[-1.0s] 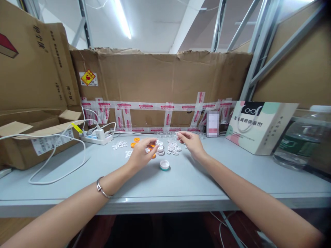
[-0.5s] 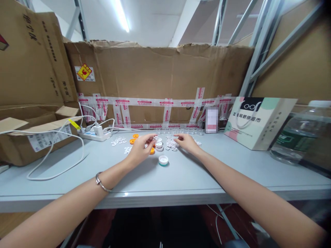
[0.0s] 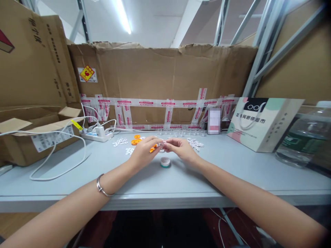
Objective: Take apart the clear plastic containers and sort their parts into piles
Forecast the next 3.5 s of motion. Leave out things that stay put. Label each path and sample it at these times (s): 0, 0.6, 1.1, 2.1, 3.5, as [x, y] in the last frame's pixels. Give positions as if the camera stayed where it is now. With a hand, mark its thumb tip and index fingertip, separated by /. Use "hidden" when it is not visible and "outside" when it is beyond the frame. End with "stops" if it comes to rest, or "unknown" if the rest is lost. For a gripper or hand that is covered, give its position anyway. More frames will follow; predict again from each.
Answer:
left hand: [162, 146]/[164, 143] [160, 147]/[163, 146] [161, 148]/[164, 148] [160, 146]/[163, 142] [167, 168]/[164, 155]
right hand: [163, 145]/[161, 145] [165, 146]/[160, 148] [166, 146]/[161, 148] [180, 136]/[180, 137] [171, 153]/[172, 149]

